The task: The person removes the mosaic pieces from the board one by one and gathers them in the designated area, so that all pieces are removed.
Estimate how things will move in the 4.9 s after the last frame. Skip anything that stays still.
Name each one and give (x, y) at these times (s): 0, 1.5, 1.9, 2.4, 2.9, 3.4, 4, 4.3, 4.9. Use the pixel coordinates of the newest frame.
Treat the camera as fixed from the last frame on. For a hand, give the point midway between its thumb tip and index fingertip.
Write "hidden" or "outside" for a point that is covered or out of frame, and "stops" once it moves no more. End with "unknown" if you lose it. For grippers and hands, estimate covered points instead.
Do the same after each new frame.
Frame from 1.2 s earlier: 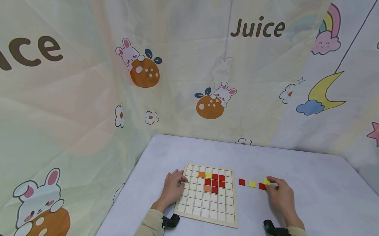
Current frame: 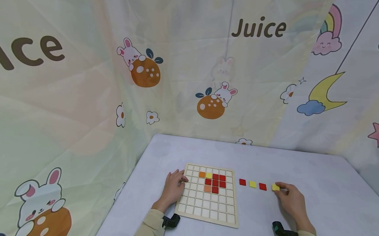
right hand: (280, 189) (280, 187) (269, 183) (243, 182) (222, 189) (218, 191) stops

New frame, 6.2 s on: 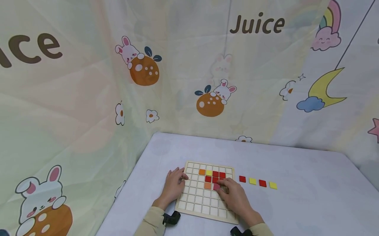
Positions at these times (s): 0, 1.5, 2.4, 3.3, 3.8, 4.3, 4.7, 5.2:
red square mosaic tile: (217, 187) (233, 185) (243, 187) stops
right hand: (218, 188) (235, 186) (246, 189) (246, 190) (246, 190) (239, 184) (228, 188) (215, 187)

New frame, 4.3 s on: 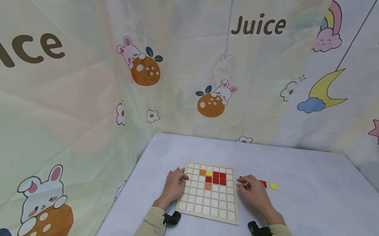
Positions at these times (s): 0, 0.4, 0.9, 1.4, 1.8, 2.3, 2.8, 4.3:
right hand: (240, 185) (228, 188) (215, 187) (212, 187) (211, 189) (209, 189) (209, 187) (216, 186)

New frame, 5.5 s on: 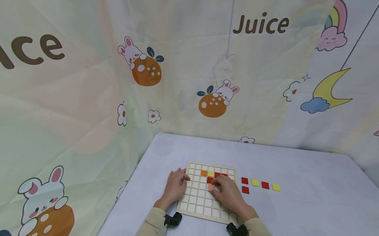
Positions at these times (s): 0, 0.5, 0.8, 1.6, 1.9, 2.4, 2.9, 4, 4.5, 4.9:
light orange square mosaic tile: (211, 187) (219, 187) (226, 186) (246, 186) (250, 187) (255, 190) stops
right hand: (212, 189) (218, 188) (226, 187) (248, 186) (252, 188) (257, 192) (258, 194) (258, 189) (242, 184) (228, 185)

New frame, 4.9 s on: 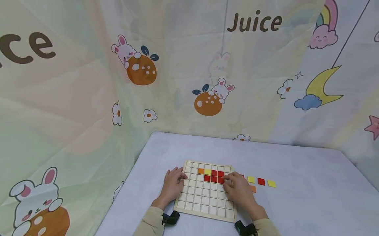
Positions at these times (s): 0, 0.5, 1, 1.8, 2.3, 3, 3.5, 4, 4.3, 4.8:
red square mosaic tile: (221, 180) (221, 180) (221, 180) (220, 180) (221, 180) (230, 182) (238, 182) (248, 183) (253, 184) (258, 187)
right hand: (225, 183) (223, 183) (222, 183) (222, 182) (222, 181) (230, 182) (239, 182) (249, 184) (256, 185) (261, 188)

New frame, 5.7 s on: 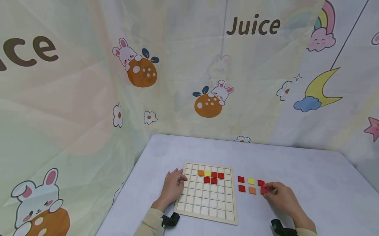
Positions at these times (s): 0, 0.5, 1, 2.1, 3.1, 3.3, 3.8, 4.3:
right hand: (266, 193) (266, 194) (266, 194) (266, 194) (243, 182) (234, 181) (224, 176) (222, 177)

